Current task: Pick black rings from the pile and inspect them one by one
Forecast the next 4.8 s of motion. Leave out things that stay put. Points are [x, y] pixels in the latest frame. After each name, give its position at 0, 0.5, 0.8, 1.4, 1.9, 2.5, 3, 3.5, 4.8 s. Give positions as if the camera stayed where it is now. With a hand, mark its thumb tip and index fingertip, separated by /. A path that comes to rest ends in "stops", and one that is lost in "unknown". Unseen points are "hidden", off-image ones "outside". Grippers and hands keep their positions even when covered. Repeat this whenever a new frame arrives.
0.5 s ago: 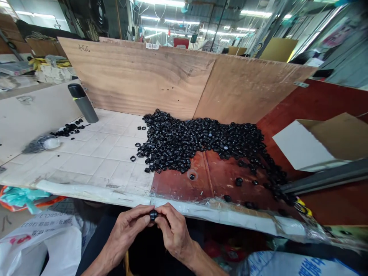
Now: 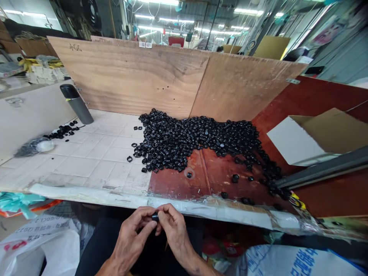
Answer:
black plastic ring: [189, 175] [189, 175] [188, 177] [150, 175] stops
black plastic ring: [144, 170] [144, 170] [143, 171] [146, 177] stops
left hand: [153, 222]/[155, 213] [151, 218]/[153, 212] [143, 174]/[144, 168] [148, 177]/[148, 176] [148, 178]/[146, 178] [146, 175]/[145, 173] [149, 179]/[150, 173] stops
right hand: [159, 211]/[158, 216] [176, 195]/[176, 197] [188, 179]/[185, 175] [151, 177]/[150, 172] [151, 176]/[148, 173] [152, 176]/[151, 173] [152, 176]/[152, 171] [152, 175]/[155, 183] [152, 177]/[153, 181]

